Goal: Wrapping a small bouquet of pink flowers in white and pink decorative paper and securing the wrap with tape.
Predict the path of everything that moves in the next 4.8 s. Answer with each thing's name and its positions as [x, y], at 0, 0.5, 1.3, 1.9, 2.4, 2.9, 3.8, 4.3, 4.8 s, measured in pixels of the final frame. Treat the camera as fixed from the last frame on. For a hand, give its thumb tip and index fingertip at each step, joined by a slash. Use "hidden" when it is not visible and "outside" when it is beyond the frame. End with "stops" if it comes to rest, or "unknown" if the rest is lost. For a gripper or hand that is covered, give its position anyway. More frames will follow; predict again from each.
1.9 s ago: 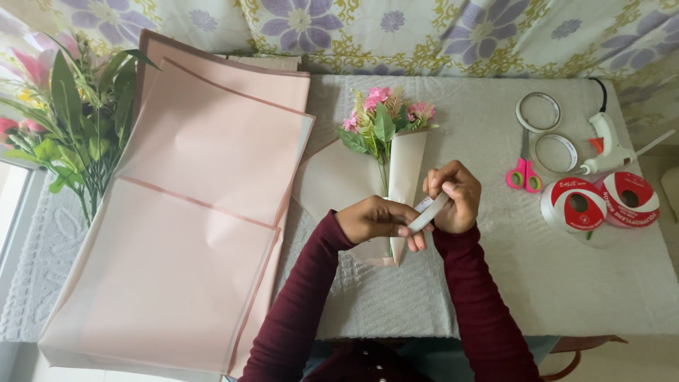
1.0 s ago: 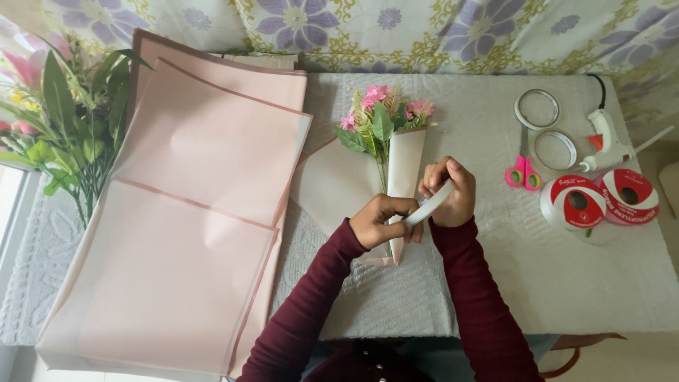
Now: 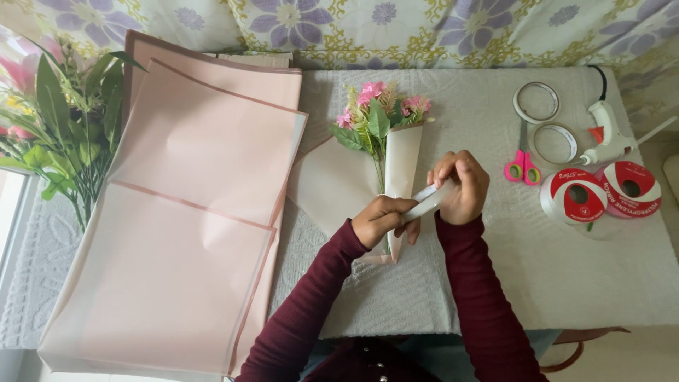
left hand: [405, 222]/[427, 228] [409, 225]/[416, 239] [400, 214]/[396, 232] [406, 216]/[403, 234] [403, 213]/[405, 229] [407, 215]/[409, 229] [401, 218]/[409, 231] [410, 221]/[401, 239] [400, 214]/[404, 232]
right hand: [458, 161]/[442, 181] [423, 175]/[436, 198] [439, 167]/[427, 191] [426, 173]/[436, 196] [416, 175]/[430, 198] [443, 157]/[428, 180] [447, 156]/[440, 175] [424, 168]/[426, 189] [433, 163]/[430, 182]

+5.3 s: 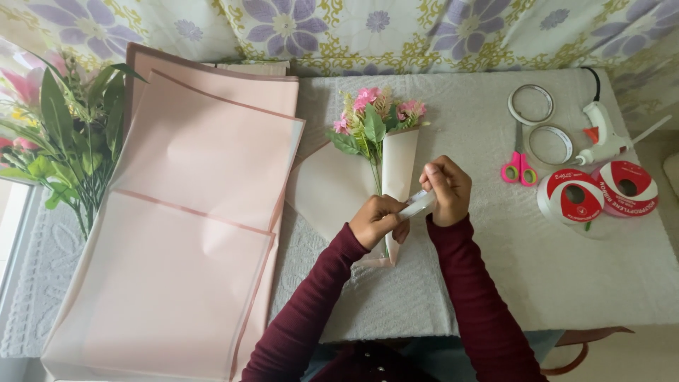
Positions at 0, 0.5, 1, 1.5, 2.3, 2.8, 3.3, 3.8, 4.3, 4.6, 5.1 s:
roll of clear tape: [419, 204] [423, 202] [418, 205] [414, 204] [417, 207] [418, 205] [409, 199] [403, 199] [400, 198] [405, 200] [411, 196]
left hand: [405, 219]/[403, 239] [400, 220]/[404, 236] [403, 224]/[396, 241] [393, 215]/[411, 225] [403, 222]/[397, 240] [397, 219]/[421, 217] [407, 204]/[406, 211] [402, 219]/[400, 197] [392, 202]/[391, 199] [389, 214]/[395, 218] [391, 213]/[400, 219]
right hand: [429, 164]/[421, 180] [439, 161]/[434, 178] [425, 169]/[421, 182] [421, 171]/[416, 185] [428, 172]/[423, 188] [425, 169]/[424, 188] [424, 178]/[430, 198] [440, 195]/[434, 204] [426, 201]/[424, 202] [427, 201]/[417, 188] [437, 181]/[422, 175]

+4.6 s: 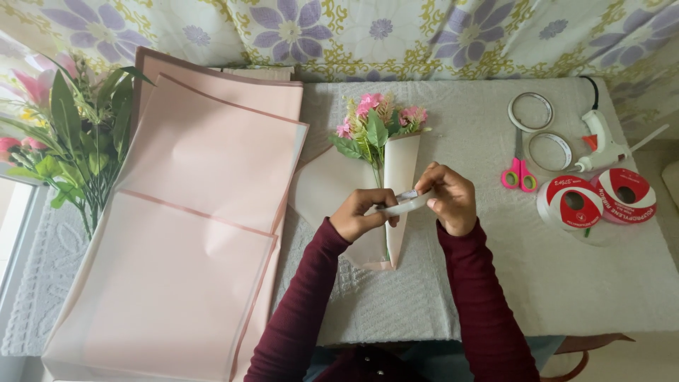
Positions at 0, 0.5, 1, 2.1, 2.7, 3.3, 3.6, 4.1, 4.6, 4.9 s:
left hand: [390, 216]/[397, 220] [393, 215]/[401, 221] [401, 223]/[403, 234] [397, 216]/[391, 232] [405, 224]/[403, 239] [399, 221]/[403, 235] [401, 223]/[410, 233] [400, 220]/[405, 232] [400, 215]/[400, 231] [395, 214]/[398, 229]
right hand: [427, 204]/[418, 190] [438, 184]/[423, 178] [417, 191]/[424, 174] [399, 198]/[398, 173] [432, 175]/[409, 165] [413, 195]/[404, 176] [425, 188]/[416, 155] [408, 198]/[409, 162] [414, 190]/[404, 167] [405, 197]/[400, 175]

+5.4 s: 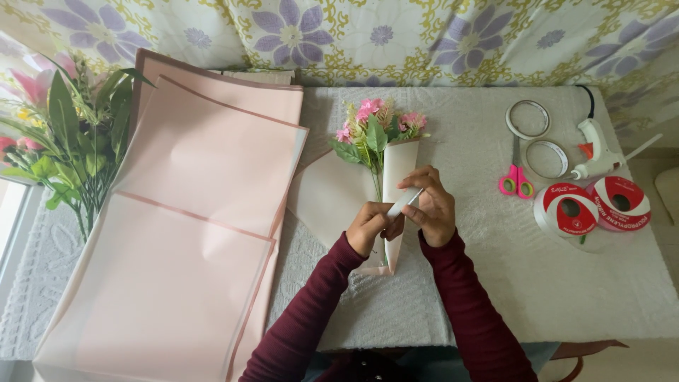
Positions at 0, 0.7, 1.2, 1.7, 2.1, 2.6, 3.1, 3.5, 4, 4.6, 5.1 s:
right hand: [404, 206]/[399, 186] [433, 184]/[414, 169] [422, 198]/[407, 196] [424, 198]/[410, 191] [426, 193]/[412, 191] [425, 195]/[414, 193] [422, 195]/[416, 191] [409, 205]/[410, 199] [433, 181]/[417, 187] [406, 201]/[401, 201] [432, 180]/[409, 188]

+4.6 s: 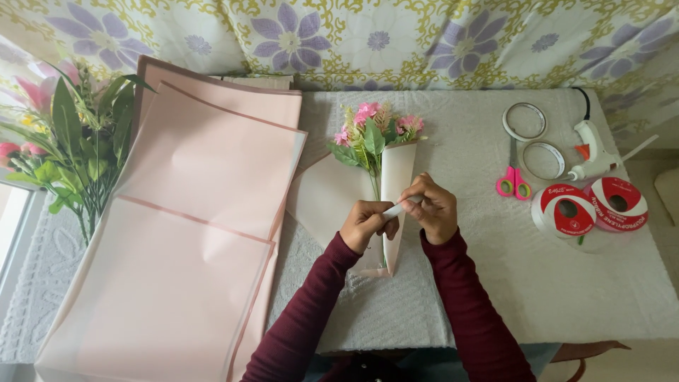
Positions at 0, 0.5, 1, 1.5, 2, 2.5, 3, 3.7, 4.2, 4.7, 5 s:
roll of clear tape: [403, 206] [404, 204] [402, 207] [406, 209] [403, 207] [380, 211] [383, 211] [386, 192] stops
left hand: [387, 222]/[393, 234] [382, 221]/[396, 232] [387, 221]/[393, 233] [392, 223]/[400, 234] [395, 216]/[396, 232] [361, 182]/[377, 196] [382, 197]/[386, 196] [405, 219]/[390, 163] [403, 213]/[388, 163] [409, 215]/[388, 161] [409, 217]/[388, 161]
right hand: [403, 203]/[399, 203] [428, 182]/[406, 190] [411, 194]/[397, 205] [417, 188]/[404, 202] [414, 189]/[402, 204] [388, 211]/[387, 218] [394, 221]/[394, 225] [394, 209]/[383, 208] stops

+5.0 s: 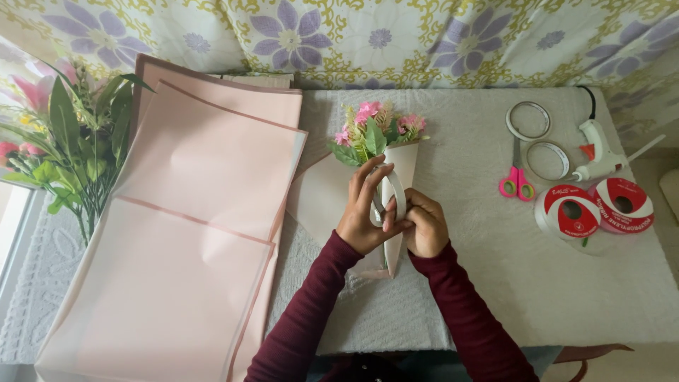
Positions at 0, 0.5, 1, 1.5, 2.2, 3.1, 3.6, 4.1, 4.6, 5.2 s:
roll of clear tape: [388, 196] [390, 196] [388, 195] [373, 188] [376, 196] [387, 222] [378, 242] [387, 261] stops
left hand: [412, 221]/[392, 164] [411, 216]/[392, 166] [413, 218]/[390, 164] [396, 206]/[368, 154] [398, 214]/[370, 166] [412, 241]/[406, 193] [400, 235]/[414, 214] [411, 251]/[424, 214] [409, 262]/[421, 217] [404, 259]/[417, 198]
right hand: [401, 215]/[385, 208] [403, 212]/[388, 209] [405, 214]/[385, 205] [394, 199]/[395, 191] [400, 202]/[397, 205] [400, 202]/[428, 209] [416, 198]/[450, 208] [416, 200]/[449, 203] [409, 203]/[438, 194] [500, 191]/[512, 194]

